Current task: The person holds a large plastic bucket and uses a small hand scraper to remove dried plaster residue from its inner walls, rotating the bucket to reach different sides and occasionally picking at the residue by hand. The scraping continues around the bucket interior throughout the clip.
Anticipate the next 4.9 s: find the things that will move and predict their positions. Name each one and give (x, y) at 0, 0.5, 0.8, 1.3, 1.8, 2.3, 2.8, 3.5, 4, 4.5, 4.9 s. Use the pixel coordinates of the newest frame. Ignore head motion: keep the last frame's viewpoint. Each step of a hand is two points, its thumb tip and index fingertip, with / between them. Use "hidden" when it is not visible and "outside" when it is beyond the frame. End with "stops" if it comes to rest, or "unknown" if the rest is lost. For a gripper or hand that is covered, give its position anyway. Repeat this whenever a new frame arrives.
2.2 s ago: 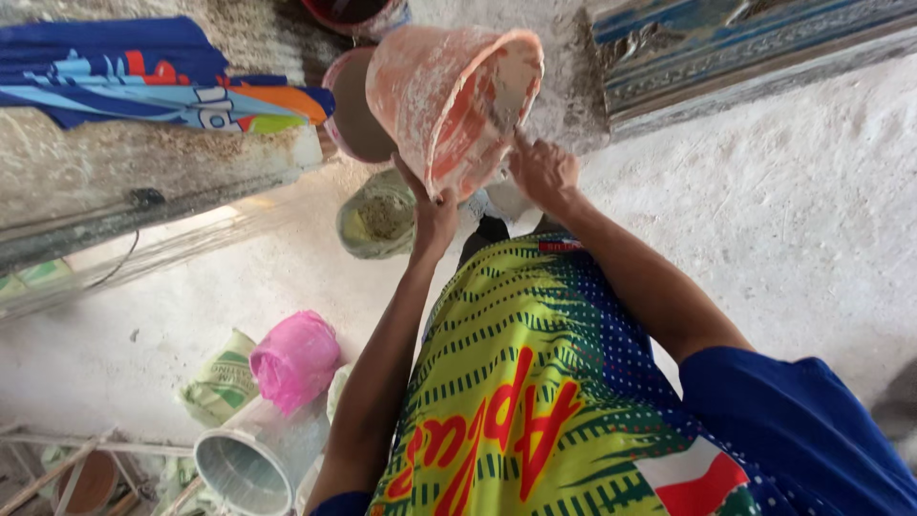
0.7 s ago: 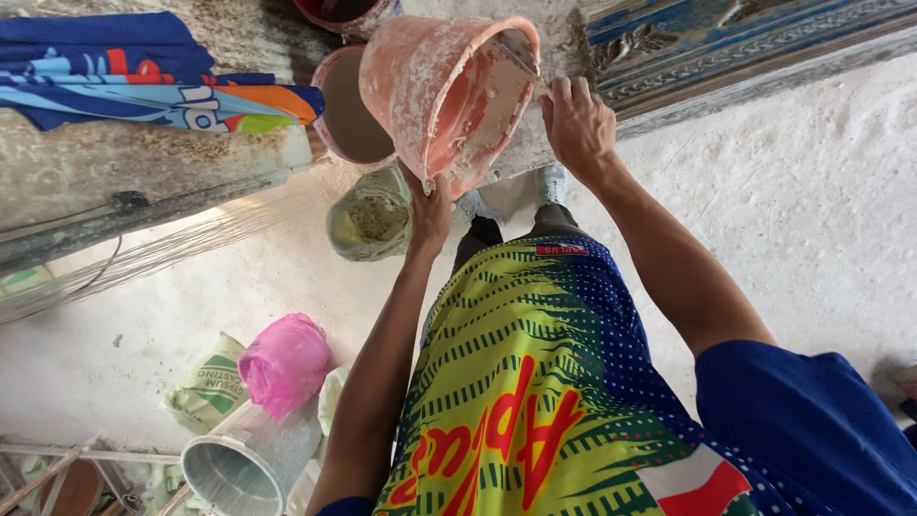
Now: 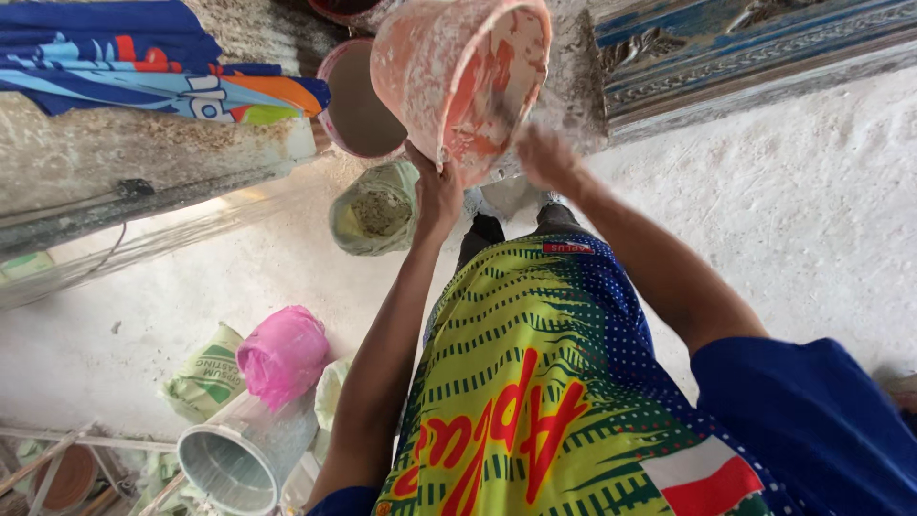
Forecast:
small metal hand scraper: (510, 120) (496, 145) (547, 58) (542, 71) (505, 141) (477, 184) (513, 114) (506, 120) (469, 167) (497, 116) (450, 149)
left hand: (447, 154)/(403, 143) (452, 150)/(403, 136) (455, 154)/(409, 136) (446, 140)/(410, 124) (449, 143)/(416, 127) (460, 151)/(430, 141) (457, 146)/(423, 123) (437, 143)/(406, 128) (433, 154)/(400, 144) (431, 157)/(392, 150) (430, 160)/(392, 150)
right hand: (518, 130)/(528, 128) (503, 167)/(506, 158) (545, 87)/(562, 81) (538, 121)/(550, 108) (515, 165)/(523, 163) (495, 184)/(504, 193) (491, 177)/(500, 161) (492, 167)/(505, 158) (484, 173)/(485, 174) (497, 149)/(496, 133) (502, 130)/(477, 129)

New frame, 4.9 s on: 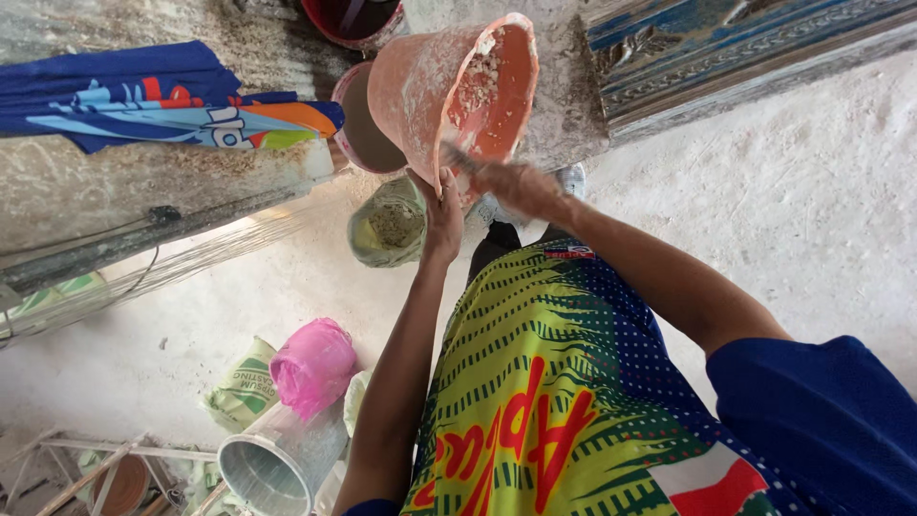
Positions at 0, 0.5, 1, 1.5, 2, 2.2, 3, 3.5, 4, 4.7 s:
orange plastic bucket: (454, 102) (454, 109) (453, 104) (455, 77) (457, 79) (459, 91) (459, 101) (462, 99) (474, 94) (474, 84)
small metal hand scraper: (463, 161) (501, 134) (483, 170) (505, 126) (484, 170) (526, 117) (494, 184) (529, 152) (562, 138) (516, 157)
left hand: (442, 173)/(406, 165) (445, 180)/(414, 175) (447, 177)/(412, 168) (455, 152)/(419, 139) (459, 153)/(428, 144) (457, 156)/(432, 149) (466, 172)/(455, 167) (455, 168)/(424, 158) (455, 148)/(415, 129) (420, 130)/(392, 113)
right hand: (513, 138)/(489, 138) (513, 164)/(511, 162) (506, 176)/(512, 178) (517, 164)/(526, 142) (510, 186)/(500, 157) (530, 135)/(531, 118) (514, 204)/(509, 192) (540, 186)/(545, 176) (560, 172)/(572, 175) (540, 165)/(545, 155)

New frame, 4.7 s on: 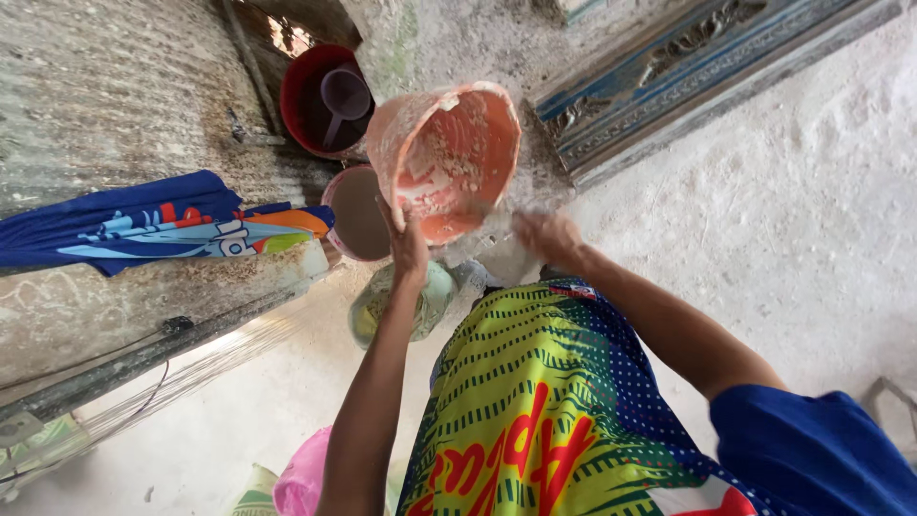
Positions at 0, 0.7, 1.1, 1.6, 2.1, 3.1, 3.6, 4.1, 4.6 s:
orange plastic bucket: (443, 158) (302, 265) (333, 278) (338, 274) (334, 263) (375, 217) (450, 171) stops
small metal hand scraper: (490, 212) (440, 204) (455, 233) (435, 201) (438, 217) (505, 138) (503, 156) (450, 240) (463, 206)
left hand: (403, 201)/(376, 194) (312, 314)/(335, 293) (349, 328)/(365, 310) (346, 330)/(365, 313) (339, 324)/(361, 301) (358, 277)/(375, 267) (436, 221)/(390, 206) (443, 224)/(391, 213) (439, 228)/(388, 215)
right hand: (512, 215)/(514, 206) (475, 213)/(445, 201) (481, 200)/(470, 207) (435, 191)/(467, 188) (460, 218)/(448, 216) (516, 168)/(515, 165) (516, 190)/(516, 176) (475, 246)/(472, 240) (464, 224)/(458, 221)

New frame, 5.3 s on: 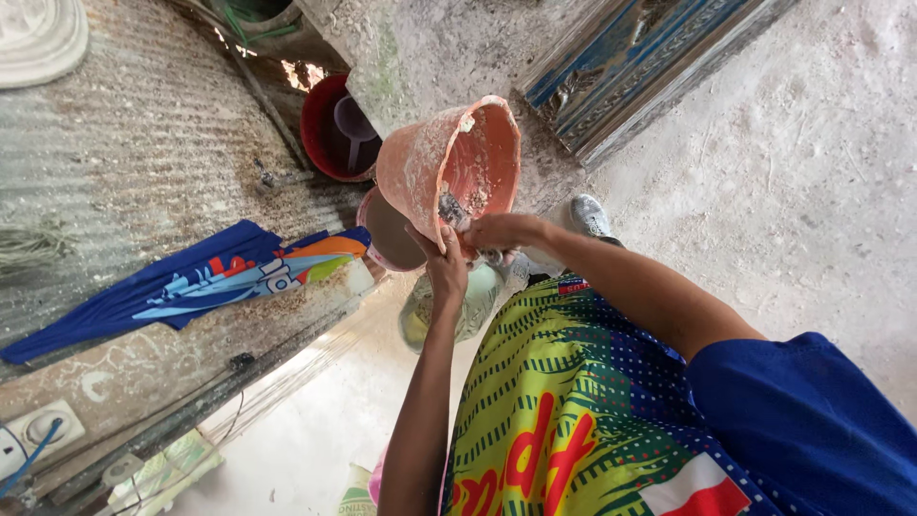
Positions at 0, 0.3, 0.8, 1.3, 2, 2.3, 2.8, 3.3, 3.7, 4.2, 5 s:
small metal hand scraper: (460, 218) (453, 226) (466, 181) (453, 153) (463, 167) (446, 217) (455, 190) (499, 134) (487, 184) (491, 159) (489, 111)
left hand: (447, 223)/(400, 221) (448, 225)/(401, 225) (447, 221)/(401, 220) (434, 209)/(390, 195) (439, 235)/(397, 224) (442, 236)/(402, 234) (430, 222)/(393, 211) (459, 211)/(414, 190) (457, 222)/(417, 198) (456, 219)/(414, 198) (437, 195)/(400, 176)
right hand: (483, 244)/(476, 243) (471, 235)/(454, 233) (479, 196)/(456, 199) (468, 168)/(467, 151) (468, 192)/(457, 186) (462, 216)/(465, 214) (475, 196)/(472, 178) (492, 168)/(497, 144) (482, 200)/(488, 183) (503, 187)/(498, 167) (517, 143)/(502, 120)

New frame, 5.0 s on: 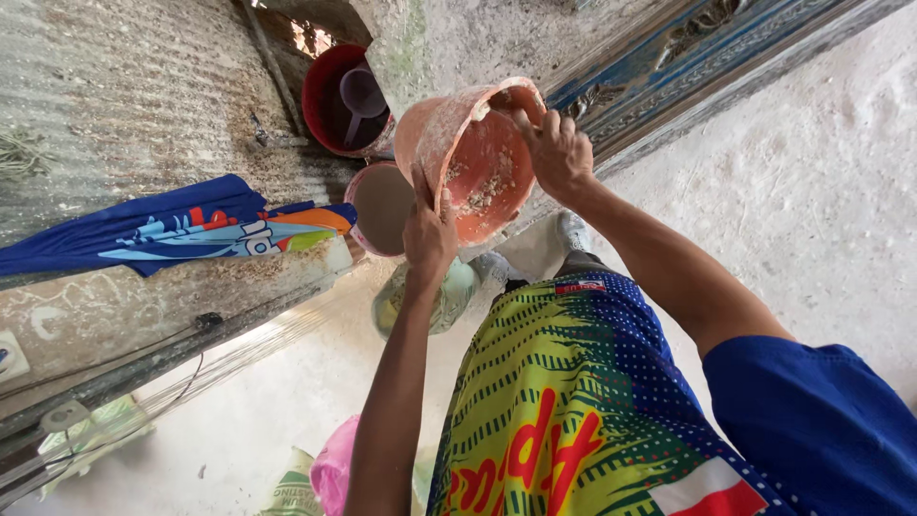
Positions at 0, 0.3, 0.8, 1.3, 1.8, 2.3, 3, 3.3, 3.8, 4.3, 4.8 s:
orange plastic bucket: (468, 155) (484, 145) (487, 140) (483, 161) (484, 165) (479, 154) (476, 166) (472, 166) (474, 159) (485, 177) (506, 166)
small metal hand scraper: (507, 113) (513, 129) (511, 135) (481, 195) (471, 213) (465, 207) (503, 137) (455, 191) (453, 178) (473, 194) (490, 175)
left hand: (446, 187)/(411, 161) (478, 152)/(444, 110) (488, 176)/(445, 124) (448, 190)/(442, 131) (458, 187)/(449, 121) (460, 208)/(430, 165) (454, 199)/(431, 138) (442, 201)/(420, 135) (436, 194)/(410, 157) (441, 215)/(450, 221) (304, 219)/(267, 227)
right hand: (529, 150)/(517, 125) (518, 160)/(520, 152) (519, 163)/(517, 134) (493, 203)/(480, 178) (476, 197)/(486, 184) (464, 209)/(457, 181) (491, 161)/(483, 133) (467, 199)/(463, 191) (459, 192)/(459, 186) (479, 210)/(483, 204) (492, 198)/(502, 190)

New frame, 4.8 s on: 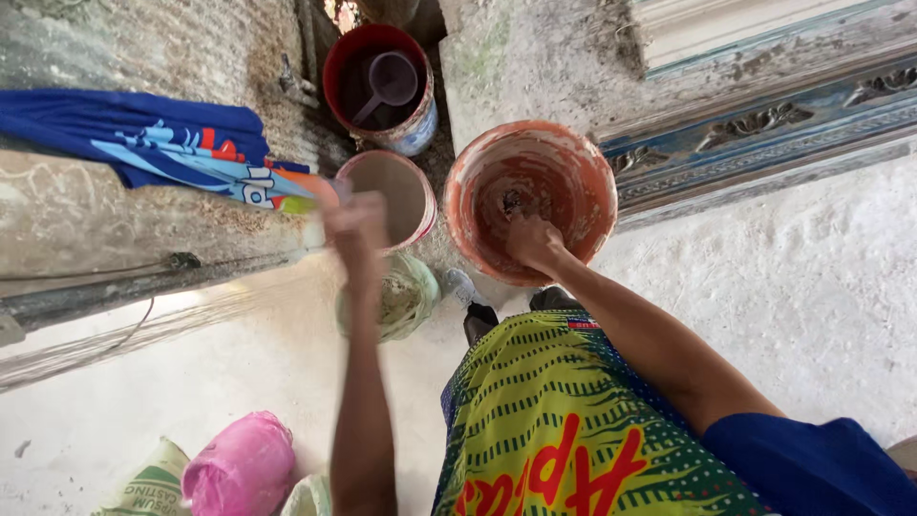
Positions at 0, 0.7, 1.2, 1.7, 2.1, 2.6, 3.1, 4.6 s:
orange plastic bucket: (530, 201) (543, 200) (549, 192) (548, 186) (542, 184) (540, 184) (544, 185) (556, 186)
small metal hand scraper: (513, 205) (526, 196) (526, 197) (524, 179) (510, 181) (512, 198) (506, 188) (557, 194)
left hand: (340, 192)/(288, 187) (466, 222)/(445, 200) (496, 225)/(450, 204) (498, 239)/(453, 204) (483, 225)/(452, 200) (486, 223)/(453, 206) (487, 235)/(460, 221) (504, 230)/(456, 215)
right hand: (510, 226)/(518, 221) (498, 220)/(510, 221) (505, 211)/(514, 207) (508, 197)/(511, 201) (515, 205)/(518, 202) (506, 217)/(511, 213) (490, 192)/(498, 195) (541, 201)/(552, 203)

